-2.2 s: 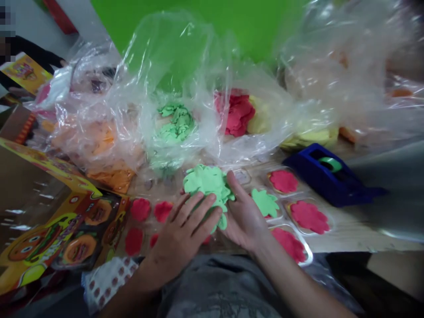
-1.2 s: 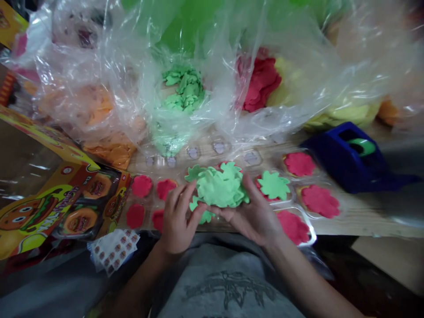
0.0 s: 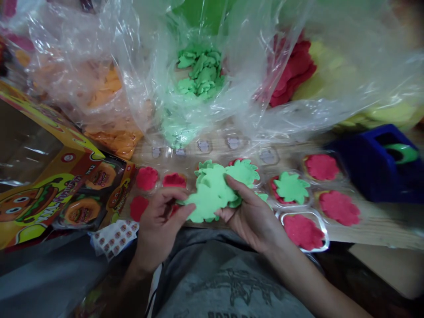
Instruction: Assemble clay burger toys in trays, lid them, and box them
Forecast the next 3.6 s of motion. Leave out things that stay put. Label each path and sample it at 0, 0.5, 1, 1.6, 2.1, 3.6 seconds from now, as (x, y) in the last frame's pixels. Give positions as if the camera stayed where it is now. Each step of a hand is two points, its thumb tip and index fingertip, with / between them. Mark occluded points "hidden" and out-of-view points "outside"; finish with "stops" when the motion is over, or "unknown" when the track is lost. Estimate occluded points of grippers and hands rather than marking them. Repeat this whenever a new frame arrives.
stack of green clay lettuce pieces: (212, 190) (207, 192) (213, 187) (199, 193) (209, 191) (191, 205)
green clay lettuce piece: hidden hidden hidden hidden (154, 201) (175, 219)
left hand: (186, 201)/(182, 198) (182, 192)/(181, 181) (170, 180)/(170, 173) (206, 217)/(195, 195) (151, 204)/(152, 197) (167, 201)/(173, 191)
right hand: (222, 176)/(215, 172) (210, 187)/(200, 180) (223, 176)/(217, 173) (208, 175)/(186, 178) (215, 176)/(207, 176) (205, 180)/(176, 194)

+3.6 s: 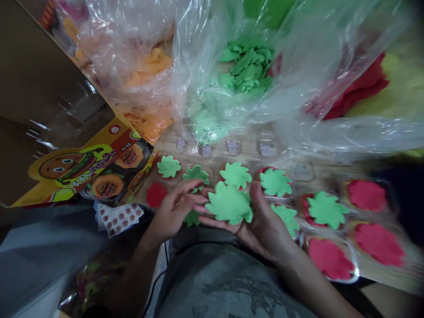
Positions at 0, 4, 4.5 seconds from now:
stack of green clay lettuce pieces: (229, 203) outside outside

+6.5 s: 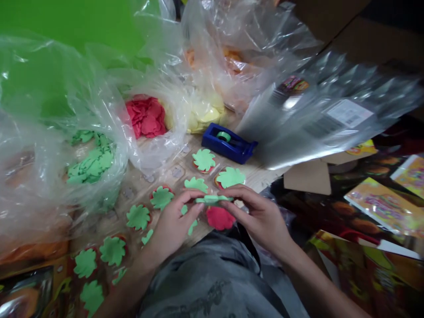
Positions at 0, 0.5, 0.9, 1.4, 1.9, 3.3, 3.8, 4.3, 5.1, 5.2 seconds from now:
green clay lettuce piece: (231, 178) (231, 178) (240, 171) (235, 178) (232, 177) hidden hidden hidden hidden hidden
green clay lettuce piece: (212, 199) (222, 218) stops
plastic bag of green clay pieces: (91, 159) (91, 159) (91, 159) (91, 159) (91, 159) (91, 159) (76, 166) (47, 164) stops
plastic bag of orange clay pieces: (23, 181) (23, 181) (23, 181) (23, 181) (23, 181) (23, 181) (12, 199) (58, 193) (26, 197) (26, 197)
left hand: (201, 204)/(206, 199) (213, 208)/(220, 203) (235, 176)/(236, 178) (225, 174)/(229, 171) (202, 162)/(199, 151) (37, 173)/(4, 179) (48, 176)/(44, 175) unknown
right hand: (222, 204)/(217, 199) (241, 223)/(232, 215) (262, 180)/(256, 173) (241, 178)/(237, 173) (240, 171)/(236, 166) unknown

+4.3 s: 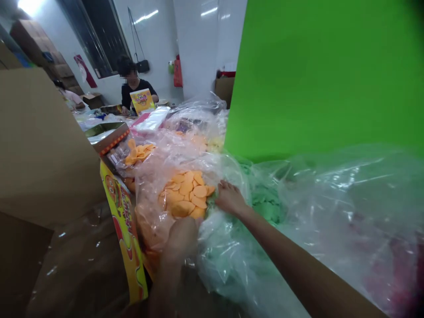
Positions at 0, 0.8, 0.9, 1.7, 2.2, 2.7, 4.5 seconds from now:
small stack of orange clay buns: hidden (204, 191) (205, 190) (265, 254) outside hidden hidden
right hand: (212, 198)/(213, 188) (202, 191)/(203, 190) (204, 190)/(204, 189) (284, 241)/(257, 228) unknown

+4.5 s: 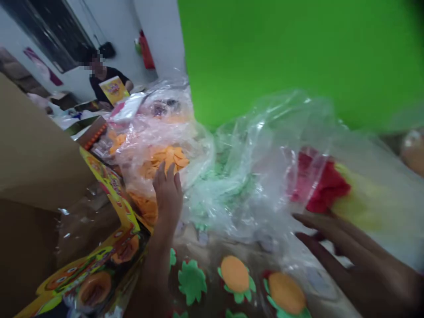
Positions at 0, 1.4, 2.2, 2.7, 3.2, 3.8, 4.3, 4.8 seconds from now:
stack of orange clay buns: hidden hidden hidden hidden (178, 166) (173, 169) (188, 168) (240, 232)
left hand: (182, 179)/(182, 172) (176, 173)/(174, 171) (151, 172)/(154, 174) (169, 182)/(160, 179) (167, 180)/(155, 176) (155, 175)/(152, 173) (179, 169)/(178, 165) (211, 253)/(206, 247)

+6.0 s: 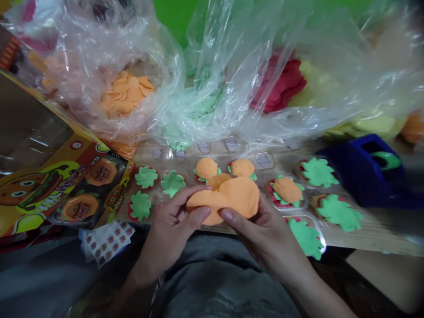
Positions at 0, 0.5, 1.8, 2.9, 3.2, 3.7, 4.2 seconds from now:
stack of orange clay buns: (229, 198) (208, 197) (197, 199) (307, 197) (391, 223) (322, 237) (357, 238)
orange clay bun piece: hidden hidden (165, 190) (170, 215) stops
orange clay bun piece: hidden hidden hidden (234, 200) (262, 210) stops
left hand: (207, 205)/(211, 189) (189, 212)/(189, 192) (159, 201)/(157, 196) (222, 197)/(223, 186) (253, 203)/(261, 202) (259, 200)/(257, 196) (157, 122)/(159, 117)
right hand: (221, 206)/(221, 185) (211, 202)/(206, 180) (201, 205)/(201, 190) (311, 204)/(310, 196) (368, 226)/(372, 219) (324, 265)/(315, 247) (316, 192)/(313, 176)

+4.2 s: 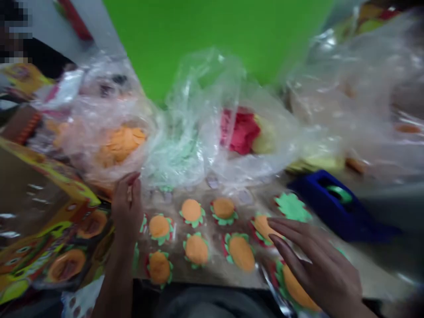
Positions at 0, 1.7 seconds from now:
left hand: (139, 180)/(142, 174) (146, 141)/(143, 143)
right hand: (270, 237)/(260, 225) (134, 126)/(136, 127)

